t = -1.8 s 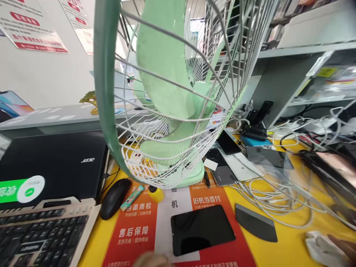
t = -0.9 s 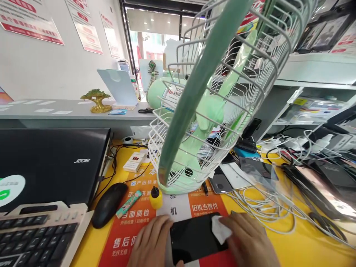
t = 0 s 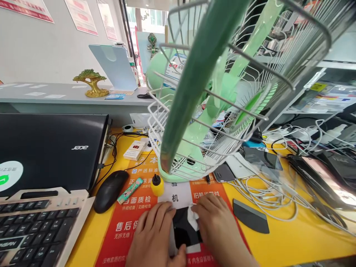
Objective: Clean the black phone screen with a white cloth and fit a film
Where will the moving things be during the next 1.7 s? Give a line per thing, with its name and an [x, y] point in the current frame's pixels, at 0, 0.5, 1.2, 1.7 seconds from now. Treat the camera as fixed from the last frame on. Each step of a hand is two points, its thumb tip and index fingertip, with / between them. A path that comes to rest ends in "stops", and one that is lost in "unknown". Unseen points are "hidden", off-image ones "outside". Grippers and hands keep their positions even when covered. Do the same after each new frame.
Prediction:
white cloth: [192, 217] [184, 231] [181, 233] [190, 213]
right hand: [195, 218]/[188, 221] [183, 224]/[183, 229] stops

